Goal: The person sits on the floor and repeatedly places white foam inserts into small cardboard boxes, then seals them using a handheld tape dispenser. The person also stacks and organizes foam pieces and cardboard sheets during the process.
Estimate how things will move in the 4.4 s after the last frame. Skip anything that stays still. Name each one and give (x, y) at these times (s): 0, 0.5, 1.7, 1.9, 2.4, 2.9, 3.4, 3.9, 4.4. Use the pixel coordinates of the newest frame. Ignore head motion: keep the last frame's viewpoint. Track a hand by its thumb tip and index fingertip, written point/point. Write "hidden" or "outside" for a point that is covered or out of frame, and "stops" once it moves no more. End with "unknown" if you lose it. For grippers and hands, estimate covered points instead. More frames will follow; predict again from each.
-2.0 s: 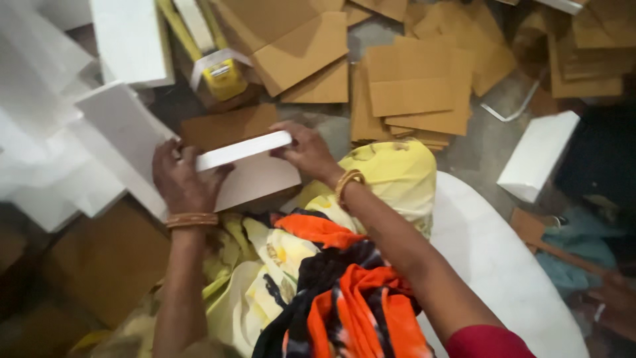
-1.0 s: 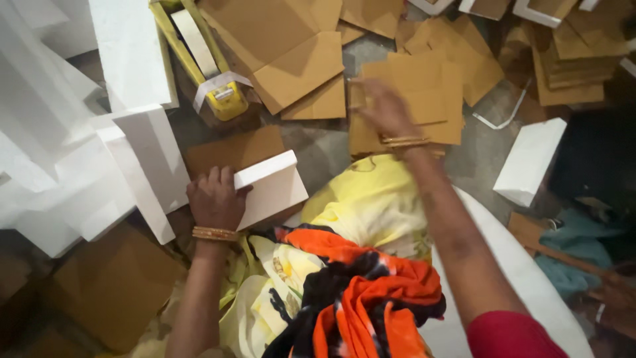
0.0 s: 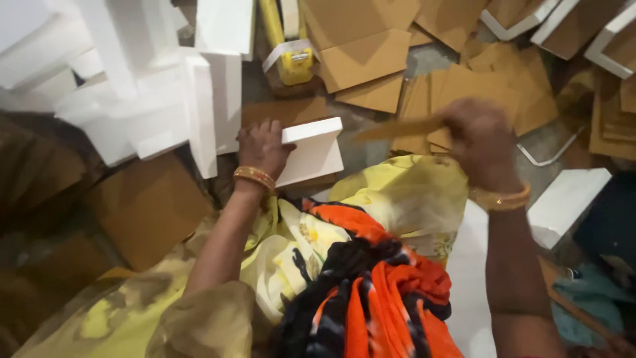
white L-shaped foam piece: (306, 147) (299, 139) (306, 147) (305, 142) (292, 141) (295, 141) (299, 134) (297, 124) (297, 115)
creased brown cardboard sheet: (407, 127) (295, 168) (304, 172) (303, 167) (295, 168) (297, 169) (302, 157) (301, 149) (295, 142)
left hand: (293, 146)/(279, 131) (302, 144)/(285, 134) (288, 159)/(287, 139) (293, 156)/(290, 137) (260, 155)/(258, 135) (268, 156)/(262, 133) (282, 138)/(281, 129) (278, 133)/(275, 121) (275, 129)/(273, 116)
right hand: (449, 129)/(437, 123) (321, 150)/(307, 143) (330, 158)/(328, 124) (331, 155)/(318, 128) (333, 153)/(319, 127) (331, 153)/(319, 127) (315, 106)/(312, 101) (307, 73)/(308, 77) (325, 126)/(331, 124)

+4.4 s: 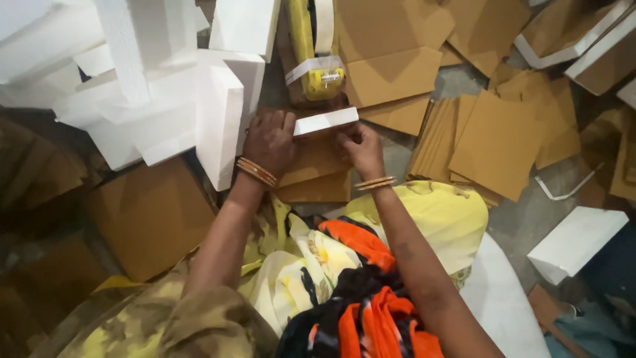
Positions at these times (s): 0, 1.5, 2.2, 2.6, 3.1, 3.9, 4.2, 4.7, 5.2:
white L-shaped foam piece: (316, 123) (325, 158) (349, 137) (340, 132) (357, 118) (357, 117) (362, 119) (360, 142) (356, 152)
creased brown cardboard sheet: (314, 156) (324, 183) (341, 166) (341, 162) (366, 152) (347, 154) (349, 155) (350, 172) (350, 179)
left hand: (291, 136)/(291, 123) (298, 160)/(306, 144) (291, 140)/(301, 125) (290, 137)/(302, 121) (314, 132)/(311, 114) (320, 140)/(319, 115) (311, 140)/(321, 115) (308, 160)/(310, 136) (314, 156)/(309, 142)
right hand: (341, 135)/(347, 134) (347, 143)/(339, 129) (395, 135)/(378, 114) (333, 53)/(330, 55) (325, 147)/(322, 143) (340, 108)/(355, 73) (328, 100)/(346, 46) (325, 126)/(329, 103) (343, 133)/(343, 126)

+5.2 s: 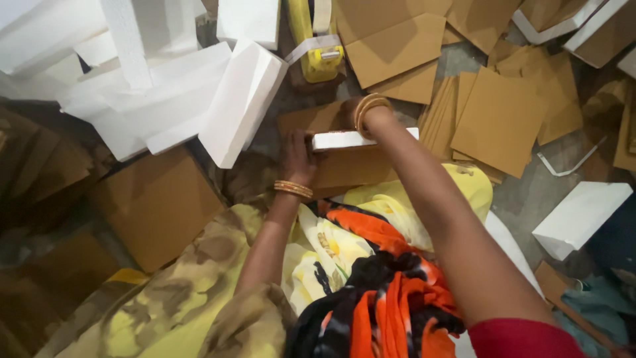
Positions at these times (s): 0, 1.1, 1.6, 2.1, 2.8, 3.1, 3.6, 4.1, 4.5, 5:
white L-shaped foam piece: (358, 139) (350, 125) (341, 72) (305, 118) (317, 120) (319, 121) (319, 113) (323, 112) (323, 114) (325, 119)
creased brown cardboard sheet: (353, 167) (334, 157) (340, 118) (321, 155) (324, 150) (323, 150) (318, 146) (325, 145) (324, 147) (328, 150)
left hand: (316, 147)/(310, 133) (318, 135)/(300, 99) (313, 120)/(282, 83) (302, 125)/(306, 96) (297, 127)/(296, 111) (299, 127)/(298, 113) (299, 122)/(298, 106) (302, 128)/(304, 104) (302, 126)/(306, 107) (307, 131)/(311, 112)
right hand: (344, 123)/(344, 116) (355, 144)/(340, 120) (361, 111)/(371, 94) (355, 147)/(369, 124) (364, 138)/(359, 130) (338, 47)/(335, 55) (341, 140)/(336, 136) (345, 126)/(352, 121) (354, 107)/(357, 77) (334, 95)/(345, 52)

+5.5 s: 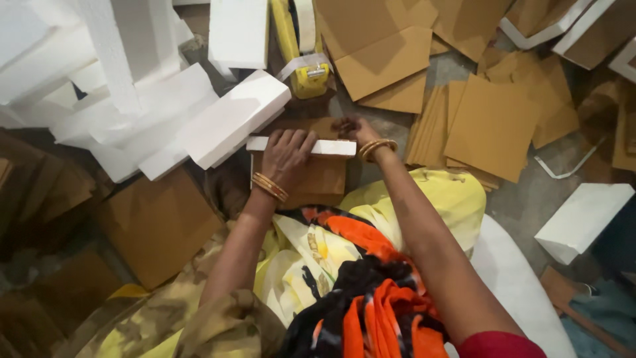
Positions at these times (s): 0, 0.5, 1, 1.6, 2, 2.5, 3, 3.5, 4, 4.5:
white L-shaped foam piece: (310, 147) (330, 140) (342, 138) (348, 117) (349, 113) (350, 114) (352, 139) (349, 142) (351, 149) (352, 151)
creased brown cardboard sheet: (314, 174) (322, 169) (335, 166) (360, 146) (361, 141) (341, 151) (343, 168) (344, 170) (347, 176) (344, 179)
left hand: (305, 149)/(312, 131) (290, 147)/(299, 127) (286, 142)/(297, 129) (303, 136)/(304, 110) (321, 133)/(309, 114) (321, 139)/(312, 115) (306, 160)/(313, 132) (307, 159)/(310, 139) (315, 163)/(313, 147) (331, 166)/(321, 136)
right hand: (340, 130)/(333, 119) (361, 155)/(357, 131) (337, 59)/(334, 64) (320, 146)/(317, 143) (321, 145)/(317, 139) (318, 106)/(329, 60) (323, 123)/(332, 71) (321, 132)/(333, 81) (329, 134)/(334, 116) (360, 164)/(348, 139)

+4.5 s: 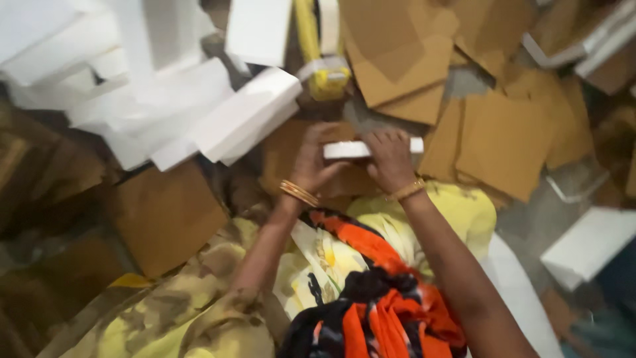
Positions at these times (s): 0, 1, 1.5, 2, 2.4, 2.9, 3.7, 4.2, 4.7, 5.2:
white L-shaped foam piece: (161, 50) (161, 50) (161, 50) (161, 50) (161, 50) (161, 50) (161, 50) (223, 11) (284, 101) (331, 171)
brown cardboard sheet: (288, 154) (288, 154) (288, 154) (314, 162) (316, 151) (320, 151) (319, 150) (310, 154) (308, 145) (315, 130)
white foam corner piece: (248, 115) (248, 115) (233, 124) (243, 99) stops
left hand: (340, 163)/(332, 133) (280, 154)/(269, 129) (283, 157)/(273, 134) (299, 171)/(286, 143) (295, 165)/(280, 138) (286, 151)/(258, 133) (289, 152)/(282, 139) (289, 151)/(280, 134) (285, 141)/(279, 129) (284, 144)/(287, 139)
right hand: (369, 164)/(359, 138) outside (265, 159)/(255, 131) (355, 176)/(351, 154) (346, 158)/(350, 134) (350, 148)/(357, 138) (355, 152)/(359, 133) (278, 35)/outside unknown

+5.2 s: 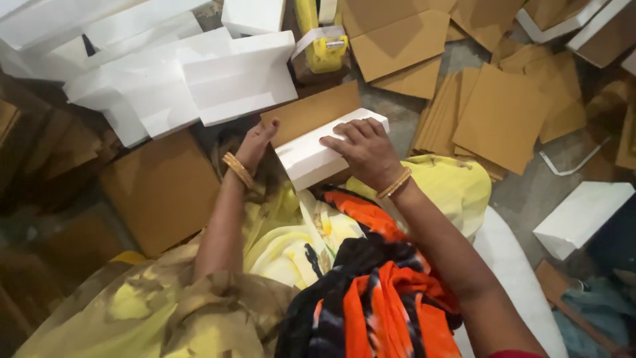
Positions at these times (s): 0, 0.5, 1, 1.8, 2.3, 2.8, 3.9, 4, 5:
white L-shaped foam piece: (326, 149) (328, 167) (326, 127) (313, 122) (314, 122) (316, 123) (319, 127) (313, 117) (313, 128)
brown cardboard sheet: (310, 112) (312, 142) hidden hidden hidden hidden hidden hidden hidden
creased brown cardboard sheet: (412, 79) (412, 79) (412, 79) (412, 79) (412, 79) (412, 79) (389, 102) (343, 153) (319, 169)
left hand: (279, 129)/(282, 124) (311, 160)/(307, 142) (302, 135)/(299, 112) (314, 124)/(306, 100) (314, 123)/(305, 101) (318, 121)/(309, 96) (315, 121)/(309, 100) (309, 119)/(306, 102) (315, 131)/(307, 110)
right hand: (337, 160)/(323, 141) (333, 160)/(322, 141) (338, 126)/(366, 81) (349, 119)/(361, 89) (343, 119)/(352, 86) (366, 110)/(361, 89) (453, 121)/(455, 107) (404, 141)/(400, 125) (344, 159)/(349, 143)

